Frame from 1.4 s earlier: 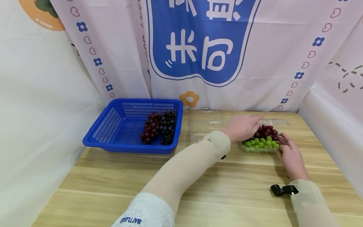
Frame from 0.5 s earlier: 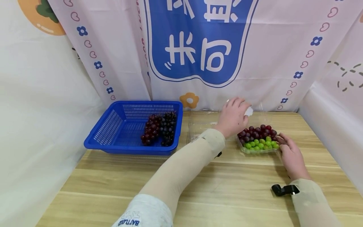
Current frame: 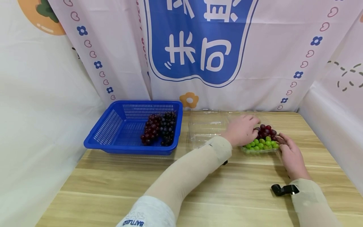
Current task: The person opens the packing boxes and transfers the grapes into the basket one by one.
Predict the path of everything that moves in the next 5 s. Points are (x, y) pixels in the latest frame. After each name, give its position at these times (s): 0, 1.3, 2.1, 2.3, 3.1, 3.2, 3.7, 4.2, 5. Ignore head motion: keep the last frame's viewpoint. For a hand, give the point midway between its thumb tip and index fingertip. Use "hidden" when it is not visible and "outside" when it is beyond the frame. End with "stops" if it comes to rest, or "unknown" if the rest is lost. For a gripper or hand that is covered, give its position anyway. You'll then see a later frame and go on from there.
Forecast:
bunch of green grapes: (261, 145) (267, 146) (267, 145) (266, 142) (265, 138) (267, 140) (271, 142) (264, 123) (228, 93)
left hand: (254, 126) (261, 138) (261, 137) (259, 141) (261, 133) (263, 136) (266, 145) (263, 120) (224, 84)

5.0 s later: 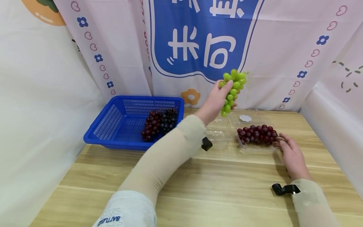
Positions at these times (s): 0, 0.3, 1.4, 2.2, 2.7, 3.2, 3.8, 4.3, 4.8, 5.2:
bunch of green grapes: (232, 91) (207, 81) (134, 110) (139, 120) (139, 124) stops
left hand: (228, 81) (203, 72) (133, 101) (137, 112) (138, 116) (135, 113) (155, 102) (185, 98) (222, 112) (245, 121)

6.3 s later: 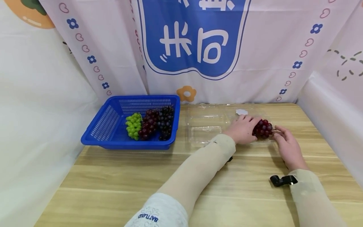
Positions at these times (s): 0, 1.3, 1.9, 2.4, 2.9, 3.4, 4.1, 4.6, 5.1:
large bunch of red grapes: (256, 129) (258, 129) (254, 108) (197, 81) (148, 83) (122, 93) (115, 108) (116, 120) (118, 124)
left hand: (255, 128) (248, 129) (250, 107) (193, 71) (142, 70) (115, 82) (108, 99) (110, 114) (114, 115)

